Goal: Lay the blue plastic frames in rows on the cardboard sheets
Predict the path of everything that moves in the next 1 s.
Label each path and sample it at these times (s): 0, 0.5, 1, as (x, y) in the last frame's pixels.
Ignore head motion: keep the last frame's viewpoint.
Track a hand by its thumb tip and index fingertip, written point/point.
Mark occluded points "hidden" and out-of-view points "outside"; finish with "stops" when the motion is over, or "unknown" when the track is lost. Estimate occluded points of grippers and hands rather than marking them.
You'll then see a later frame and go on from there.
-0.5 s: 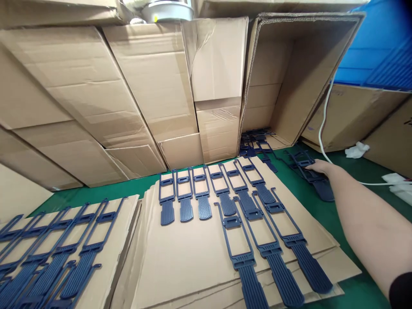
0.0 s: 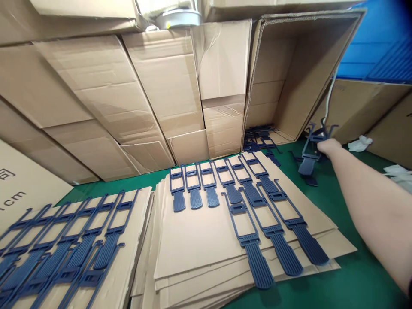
bunch of blue plastic frames: (306, 174) (287, 190) outside

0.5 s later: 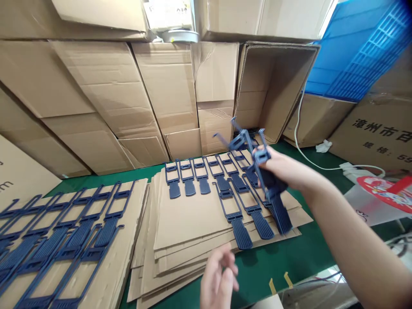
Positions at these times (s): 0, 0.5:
bunch of blue plastic frames: (263, 173) (237, 244)
left hand: (223, 266)/(228, 247) (191, 225)/(204, 212)
right hand: (255, 160)/(252, 153) (243, 225)/(226, 213)

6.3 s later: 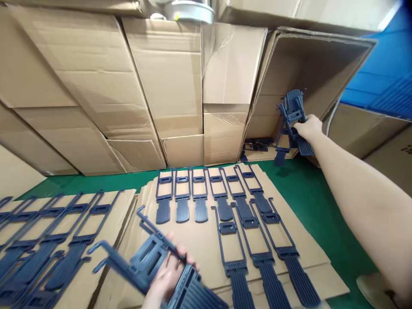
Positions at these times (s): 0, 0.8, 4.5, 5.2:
bunch of blue plastic frames: hidden (186, 268) hidden outside
bunch of blue plastic frames: (293, 123) (194, 202) hidden hidden
blue plastic frame: hidden hidden (200, 247) outside
right hand: (294, 125)/(299, 124) (184, 206)/(189, 207) (199, 249)/(181, 228) outside/(248, 294)

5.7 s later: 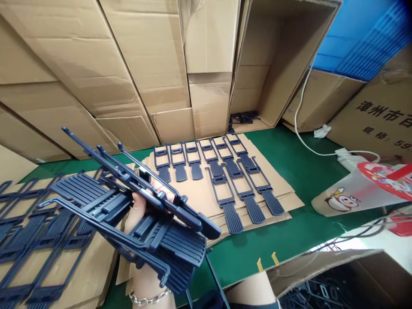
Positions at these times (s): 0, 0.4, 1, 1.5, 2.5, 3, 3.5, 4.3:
bunch of blue plastic frames: (136, 216) (93, 222) (109, 208) (110, 210) (132, 202) (139, 204) (143, 201) (143, 199)
blue plastic frame: (225, 235) (214, 240) (207, 212) (204, 214) (205, 214) (207, 212) stops
left hand: (137, 192)/(153, 192) (90, 193)/(115, 184) (105, 188)/(126, 177) (104, 191)/(117, 183) (126, 188)/(140, 191) (133, 188)/(147, 188) (139, 185)/(156, 182) (140, 184)/(149, 183)

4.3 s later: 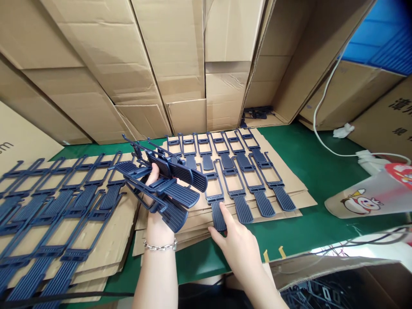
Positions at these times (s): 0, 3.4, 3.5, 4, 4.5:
bunch of blue plastic frames: (160, 180) (161, 159) (163, 160) (162, 162) (144, 161)
blue plastic frame: hidden hidden hidden (174, 152) (233, 186)
right hand: (216, 227)/(222, 204) (186, 180)/(184, 180) (185, 176)/(183, 178) (185, 163)/(182, 166) (233, 206)/(227, 209)

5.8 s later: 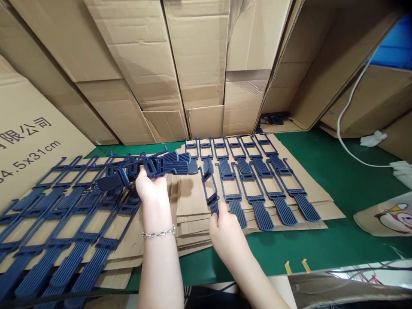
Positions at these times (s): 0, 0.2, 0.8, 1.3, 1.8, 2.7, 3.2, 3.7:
bunch of blue plastic frames: (148, 169) (150, 169) (154, 167) (157, 168) (159, 168) (165, 167) (192, 162) (198, 159)
blue plastic frame: (211, 195) (211, 196) (210, 209) (211, 206) (211, 198) (210, 199) (211, 203) (211, 203)
left hand: (142, 162)/(144, 155) (147, 162)/(146, 154) (152, 162)/(150, 155) (155, 162)/(156, 155) (158, 162)/(160, 154) (164, 161)/(164, 155) (189, 157)/(192, 154) (206, 159)/(209, 156)
right hand: (217, 216)/(215, 208) (216, 218)/(214, 209) (211, 225)/(211, 225) (209, 224)/(209, 222) (210, 229)/(211, 234) (213, 233)/(207, 240) (223, 187)/(219, 191) (210, 153)/(209, 154)

